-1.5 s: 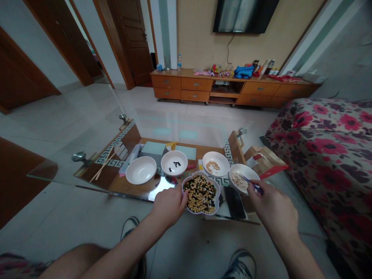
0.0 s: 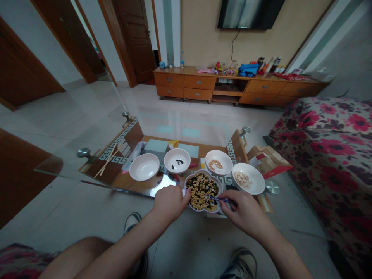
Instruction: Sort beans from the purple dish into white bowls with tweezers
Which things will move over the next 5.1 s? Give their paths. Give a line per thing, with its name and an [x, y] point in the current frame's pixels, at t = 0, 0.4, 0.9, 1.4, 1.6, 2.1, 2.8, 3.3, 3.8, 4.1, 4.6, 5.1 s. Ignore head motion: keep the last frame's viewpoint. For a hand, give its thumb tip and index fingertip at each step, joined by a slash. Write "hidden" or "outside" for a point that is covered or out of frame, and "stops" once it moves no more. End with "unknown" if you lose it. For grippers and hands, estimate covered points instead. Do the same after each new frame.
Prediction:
blue-purple tweezers: [220, 200] [220, 200] [219, 200] [217, 200] [217, 197] [231, 186] [268, 184] [269, 183] [239, 188] [227, 196] [220, 202] [220, 203]
right hand: [222, 201]/[216, 200] [221, 202]/[216, 200] [220, 202]/[214, 201] [220, 201]/[214, 204] [220, 199]/[214, 200] [234, 189]/[228, 186] [265, 182]/[267, 183] [265, 182]/[268, 183] [237, 188]/[233, 185] [227, 197]/[221, 195] [221, 203]/[216, 202] [221, 202]/[215, 203]

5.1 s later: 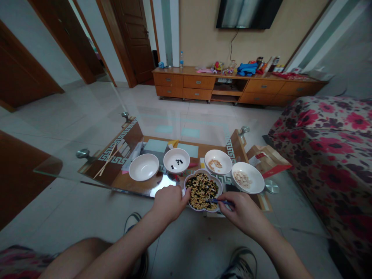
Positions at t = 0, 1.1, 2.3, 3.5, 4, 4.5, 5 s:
blue-purple tweezers: [220, 202] [252, 182] [242, 183] [228, 183] [217, 200] stops
right hand: [221, 202]/[215, 202] [249, 180]/[249, 181] [239, 182]/[238, 180] [227, 187]/[225, 183] [218, 201]/[216, 201] stops

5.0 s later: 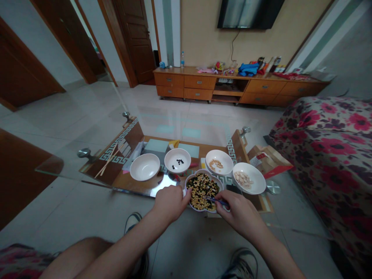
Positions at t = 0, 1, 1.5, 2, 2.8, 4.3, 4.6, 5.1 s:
blue-purple tweezers: [217, 201] [217, 201] [217, 201] [218, 202] [223, 192] [218, 203] stops
right hand: [219, 203]/[215, 202] [219, 203]/[215, 201] [219, 203]/[215, 202] [219, 203]/[215, 202] [223, 192]/[219, 191] [217, 204]/[213, 203] stops

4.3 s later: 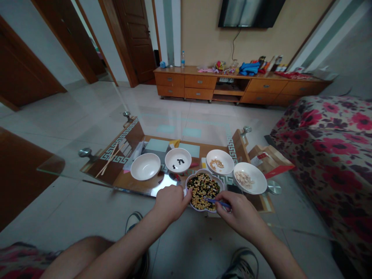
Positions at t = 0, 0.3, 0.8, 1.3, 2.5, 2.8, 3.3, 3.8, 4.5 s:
blue-purple tweezers: [219, 203] [217, 202] [216, 203] [216, 202] [232, 184] [221, 196] [217, 202] stops
right hand: [218, 203]/[214, 203] [218, 203]/[213, 203] [217, 204]/[212, 204] [217, 203]/[213, 206] [231, 184]/[228, 181] [221, 197]/[216, 196] [218, 203]/[212, 202] stops

